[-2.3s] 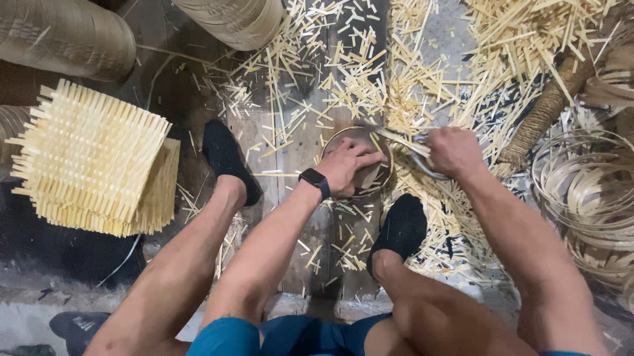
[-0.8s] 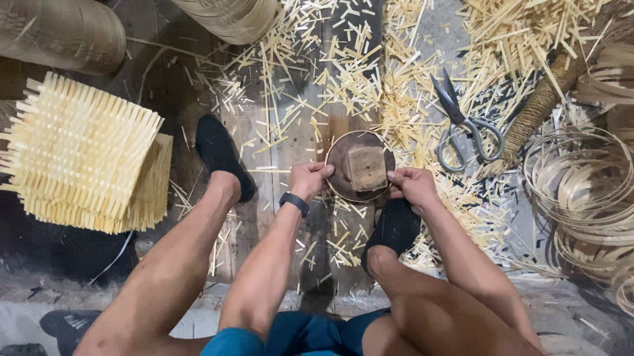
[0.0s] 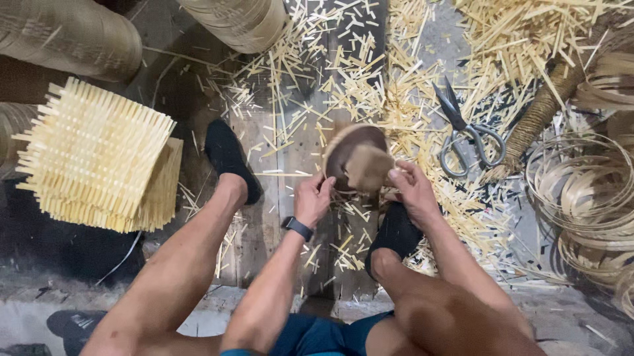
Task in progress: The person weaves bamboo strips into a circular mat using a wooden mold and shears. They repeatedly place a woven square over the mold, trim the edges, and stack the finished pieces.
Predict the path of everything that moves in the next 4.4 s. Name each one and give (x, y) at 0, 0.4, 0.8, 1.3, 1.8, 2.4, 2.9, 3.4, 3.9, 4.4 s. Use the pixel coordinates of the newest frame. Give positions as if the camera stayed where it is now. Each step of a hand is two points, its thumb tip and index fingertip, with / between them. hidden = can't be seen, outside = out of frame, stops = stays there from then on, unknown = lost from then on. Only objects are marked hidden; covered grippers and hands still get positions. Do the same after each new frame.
round wooden mold: (359, 160) (376, 173) (427, 156) (432, 154) (427, 148) (385, 142) (324, 149) stops
round woven bamboo tray: (354, 156) (370, 157) (328, 145) (344, 128) outside outside outside outside outside outside
woven bamboo mat: (97, 150) (97, 150) (97, 150) (97, 150) (97, 150) (97, 150) (97, 150) (97, 150) (97, 150) (78, 130)
left hand: (335, 181)/(335, 182) (367, 163)/(362, 148) (297, 156)/(304, 155) (313, 159)/(327, 148) outside (325, 114)/(314, 103) (251, 94)/(249, 97) outside outside (139, 127)/(76, 92)
right hand: (386, 179)/(391, 168) (366, 179)/(384, 159) (424, 163)/(457, 140) (420, 156)/(455, 129) (417, 154)/(451, 125) (403, 140)/(409, 123) (361, 137)/(370, 121) outside outside (367, 98)/(382, 101)

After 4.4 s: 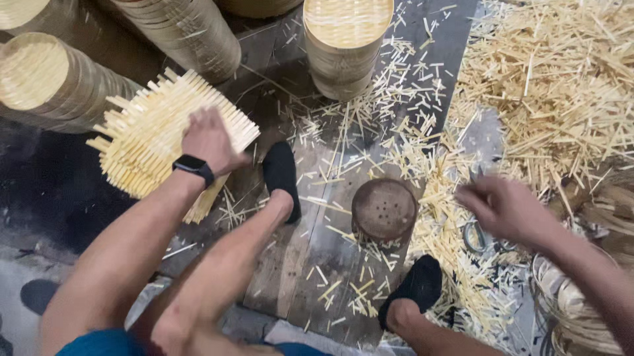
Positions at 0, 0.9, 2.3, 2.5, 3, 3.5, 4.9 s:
woven bamboo mat: (176, 129) (405, 227) (408, 233) stops
thin bamboo ring: hidden hidden (594, 300) (610, 295) (484, 313) (449, 314) (401, 232)
left hand: (248, 149)/(213, 106) (394, 276)/(408, 263) (339, 187)/(321, 167) (388, 197)/(376, 176) (464, 244)/(457, 252) (424, 210)/(421, 250) (372, 215)/(368, 214)
right hand: (461, 196)/(466, 200) (434, 237)/(429, 228) (560, 317)/(561, 318) (571, 312)/(574, 318) (513, 298)/(529, 279) (427, 261)/(434, 252) (433, 241)/(437, 235)

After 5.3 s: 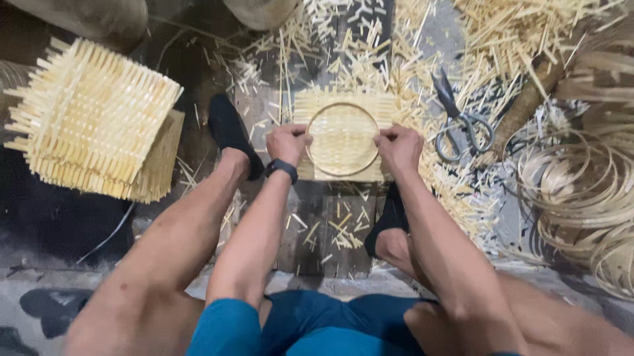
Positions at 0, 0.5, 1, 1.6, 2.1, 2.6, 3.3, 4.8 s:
large metal shears: (458, 119) (458, 119) (458, 119) (458, 119) (458, 119) (458, 119) (458, 119) (444, 119)
woven bamboo mat: (344, 135) (344, 135) (344, 135) (344, 135) (344, 135) (344, 135) (335, 121) (352, 119)
thin bamboo ring: (343, 139) (344, 137) (343, 137) (345, 135) (348, 135) (345, 129) (336, 126) hidden
left hand: (309, 136)/(306, 126) (310, 139)/(303, 129) (308, 140)/(302, 132) (331, 101)/(328, 93) (335, 99)/(335, 93) (333, 94)/(335, 91) (334, 89)/(331, 83) (348, 151)/(342, 110)
right hand: (380, 135)/(384, 131) (379, 135)/(384, 130) (378, 134)/(381, 132) (337, 159)/(339, 175) (339, 168)/(338, 180) (335, 163)/(343, 174) (343, 77)/(341, 85) (445, 146)/(460, 132)

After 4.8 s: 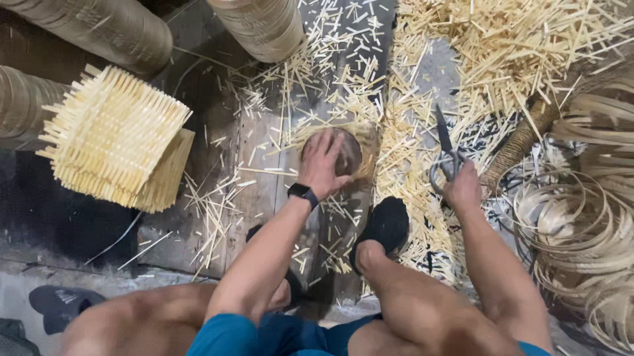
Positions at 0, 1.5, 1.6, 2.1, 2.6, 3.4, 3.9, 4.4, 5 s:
large metal shears: (448, 153) (400, 141) (402, 138) (399, 134) (391, 131) (393, 135) (396, 127) (397, 124) (449, 109)
round wooden mold: (334, 154) (349, 141) (349, 142) (348, 140) (350, 145) (347, 146) (345, 140) (349, 145) (350, 146)
woven bamboo mat: (342, 148) (351, 135) (351, 139) (348, 141) (351, 145) (348, 145) (345, 141) (349, 145) (350, 147)
left hand: (341, 178)/(336, 139) (337, 156)/(348, 120) (335, 156)/(351, 122) (358, 165)/(336, 118) (345, 171)/(350, 120) (342, 169)/(357, 129) (357, 164)/(357, 126) (350, 170)/(355, 121) (340, 118)/(338, 116)
right hand: (448, 180)/(464, 167) (407, 155)/(427, 151) (407, 153)/(428, 147) (406, 153)/(428, 145) (409, 151)/(427, 145) (417, 145)/(426, 143) (414, 139)/(426, 143) (407, 147)/(426, 138) (434, 153)/(456, 140)

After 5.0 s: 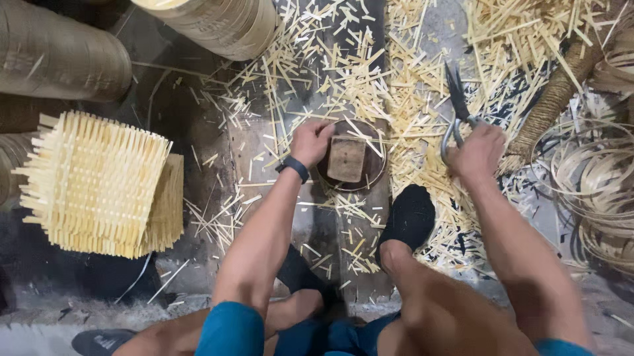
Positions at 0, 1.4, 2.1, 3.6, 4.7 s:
large metal shears: (460, 114) (449, 123) stops
round wooden mold: (351, 156) (359, 165) (355, 156) (448, 156) (422, 148)
woven bamboo mat: (351, 156) (359, 165) (355, 156) (334, 136) outside
thin bamboo ring: (351, 156) (359, 165) (355, 156) (334, 136) outside
left hand: (333, 128)/(331, 124) (331, 173)/(326, 170) (350, 187)/(350, 192) (332, 175)/(342, 160) (285, 101)/(277, 84)
right hand: (446, 145)/(468, 128) (389, 166)/(392, 169) (381, 172)/(387, 176) (431, 157)/(474, 134) (428, 147)/(444, 123)

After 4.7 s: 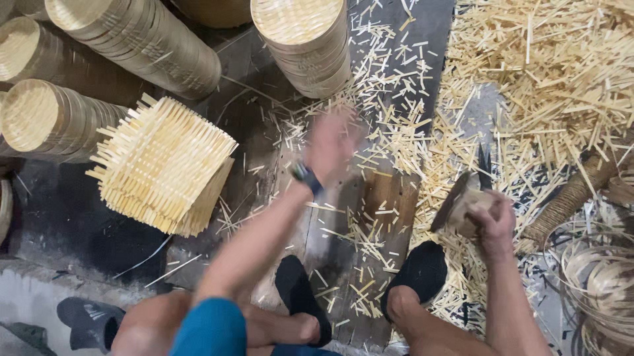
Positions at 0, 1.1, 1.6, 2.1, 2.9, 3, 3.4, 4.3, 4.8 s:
round wooden mold: (458, 205) (362, 194) hidden hidden hidden hidden hidden hidden hidden
woven bamboo mat: (166, 160) (158, 125) (383, 195) (375, 198) (381, 201) stops
thin bamboo ring: hidden hidden hidden hidden (409, 231) (408, 237) (407, 261) (399, 240) (385, 219)
left hand: (353, 128)/(352, 113) (175, 155)/(180, 161) (364, 216)/(361, 203) (339, 196)/(336, 189) (391, 185)/(396, 186) (400, 188)/(406, 194) (391, 184)/(398, 217) (377, 186)/(377, 203) (345, 173)/(347, 189)
right hand: (465, 205)/(482, 189) (411, 205)/(404, 212) (411, 210)/(417, 205) (423, 212)/(433, 206) (432, 273)/(431, 264) (411, 269)/(422, 258) (404, 222)/(408, 212) (447, 207)/(445, 231) (432, 227)/(430, 219)

